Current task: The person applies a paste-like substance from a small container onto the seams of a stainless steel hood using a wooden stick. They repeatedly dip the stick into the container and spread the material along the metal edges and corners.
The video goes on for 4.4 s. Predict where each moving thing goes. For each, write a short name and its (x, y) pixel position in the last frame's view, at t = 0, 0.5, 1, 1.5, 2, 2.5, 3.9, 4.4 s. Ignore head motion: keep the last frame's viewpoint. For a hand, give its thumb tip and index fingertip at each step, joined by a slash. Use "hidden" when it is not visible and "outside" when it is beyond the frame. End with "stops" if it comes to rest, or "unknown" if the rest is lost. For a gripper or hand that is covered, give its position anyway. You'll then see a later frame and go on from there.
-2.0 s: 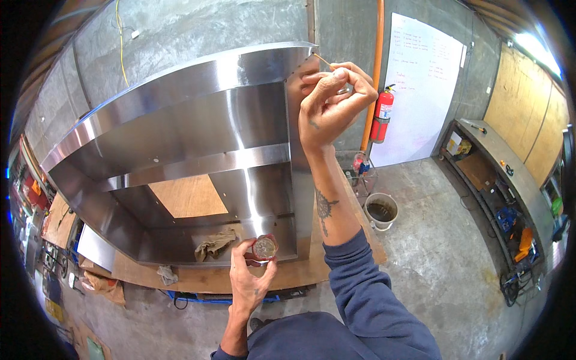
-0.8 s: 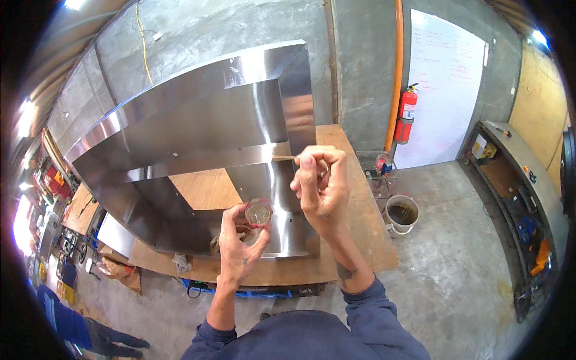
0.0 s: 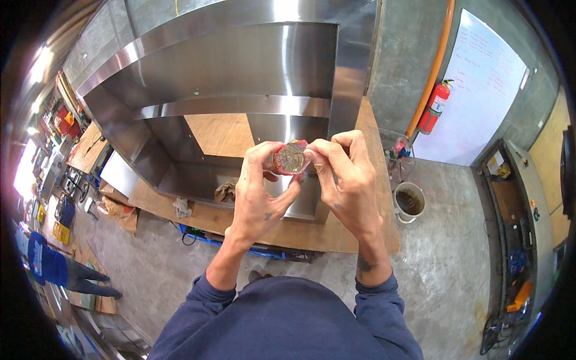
small red paste container: (291, 159) (286, 166) (280, 171) (284, 171) (284, 172) (284, 173) (277, 159) (271, 166)
thin wooden stick: (304, 153) (380, 39) (379, 14) (377, 12) (377, 18) (370, 16) (286, 153) (347, 72)
left hand: (297, 179)/(279, 144) (292, 184)/(273, 154) (286, 188)/(269, 160) (290, 188)/(273, 160) (291, 189)/(273, 162) (292, 191)/(274, 162) (284, 177)/(266, 145) (279, 183)/(259, 155)
right hand: (309, 156)/(313, 146) (387, 52)/(400, 57) (380, 23)/(394, 27) (379, 21)/(390, 25) (384, 29)/(394, 34) (374, 24)/(384, 29) (294, 157)/(297, 145) (352, 87)/(370, 88)

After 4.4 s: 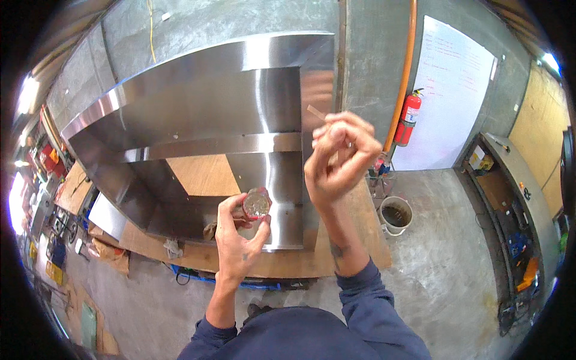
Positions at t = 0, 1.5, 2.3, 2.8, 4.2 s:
thin wooden stick: (317, 112) (330, 66) (325, 65) (274, 171) (314, 72)
right hand: (323, 126)/(340, 125) (335, 69)/(348, 75) (325, 67)/(337, 70) (287, 169)/(291, 163) (319, 79)/(332, 79)

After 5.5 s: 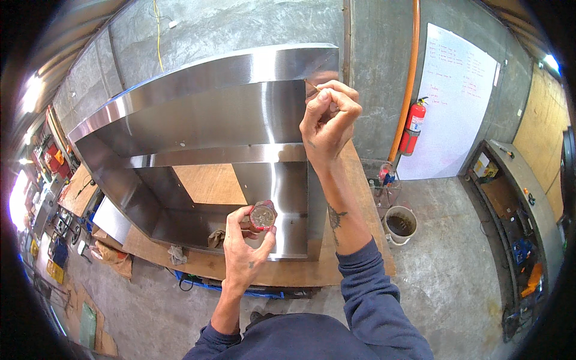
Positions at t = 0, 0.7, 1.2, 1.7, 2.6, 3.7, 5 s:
small red paste container: hidden (263, 218) (263, 220) (264, 222) (260, 214) (270, 209) (268, 209)
thin wooden stick: (312, 85) (317, 88) (316, 87) (314, 88) (291, 144) (281, 198) (320, 85)
right hand: (318, 92)/(329, 93) (317, 91)/(328, 92) (318, 91)/(329, 93) (317, 91)/(327, 92) (301, 147)/(310, 145) (293, 198)/(297, 192) (325, 89)/(335, 92)

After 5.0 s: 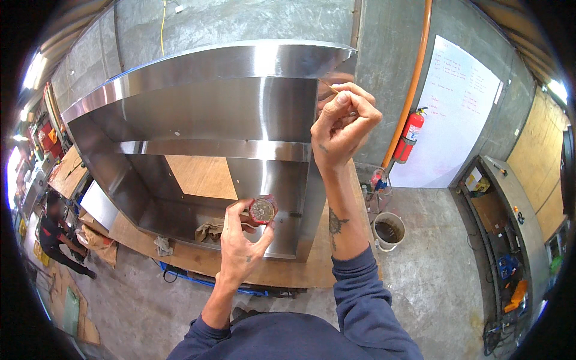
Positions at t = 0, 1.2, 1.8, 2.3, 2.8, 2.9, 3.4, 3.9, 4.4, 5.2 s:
small red paste container: (262, 211) (265, 207) (250, 189) (237, 198) (239, 199) (240, 199) (240, 199) (245, 202) (243, 219) (239, 229)
thin wooden stick: (330, 87) (269, 204) (264, 175) (329, 90) (334, 83) (334, 82) (338, 83) (280, 167) (247, 218) (242, 234)
left hand: (269, 224)/(250, 201) (273, 225)/(254, 196) (254, 207)/(242, 178) (238, 213)/(231, 187) (238, 214)/(232, 188) (239, 214)/(233, 188) (240, 214)/(234, 188) (243, 218)/(237, 191) (244, 235)/(240, 204) (239, 245)/(235, 216)
right hand: (335, 92)/(346, 97) (276, 208)/(279, 200) (269, 185)/(275, 183) (326, 103)/(336, 108) (328, 95)/(341, 103) (328, 94)/(341, 101) (331, 94)/(344, 100) (277, 170)/(288, 173) (253, 226)/(253, 219) (244, 238)/(245, 234)

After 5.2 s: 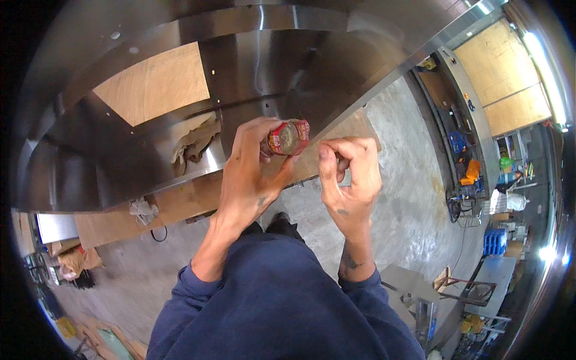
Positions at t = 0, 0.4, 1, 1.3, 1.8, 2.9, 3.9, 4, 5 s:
small red paste container: (287, 138) (293, 194) (239, 177) (234, 174) (237, 174) (240, 176) stops
thin wooden stick: (314, 146) (308, 199) (309, 164) (309, 153) (310, 138) (308, 137) (307, 137) (307, 137) (255, 178)
left hand: (290, 160)/(277, 122) (298, 210)/(282, 181) (245, 184)/(232, 171) (240, 180)/(226, 169) (243, 181)/(232, 169) stops
right hand: (317, 150)/(324, 145) (315, 201)/(319, 198) (321, 159)/(324, 156) (316, 140)/(319, 138) (313, 138)/(317, 135) (310, 135)/(312, 132) (311, 136)/(312, 134) (311, 136)/(312, 133) (264, 179)/(263, 178)

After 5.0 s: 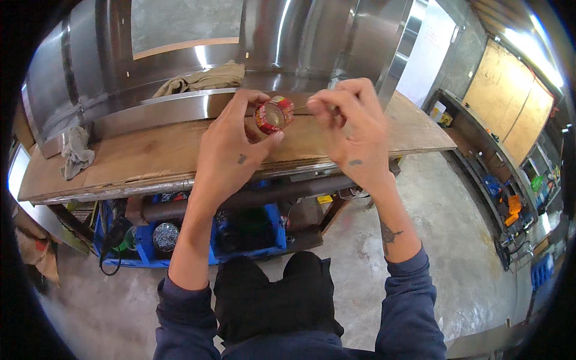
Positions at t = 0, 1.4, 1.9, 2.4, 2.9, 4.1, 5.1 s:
thin wooden stick: (301, 106) (382, 100) (381, 99) (380, 99) (381, 100) (345, 100) (394, 105)
right hand: (321, 109)/(321, 101) (391, 96)/(391, 97) (389, 97)/(389, 97) (388, 99)/(389, 100) (389, 97)/(389, 98) (357, 102)/(355, 102) (404, 103)/(401, 104)

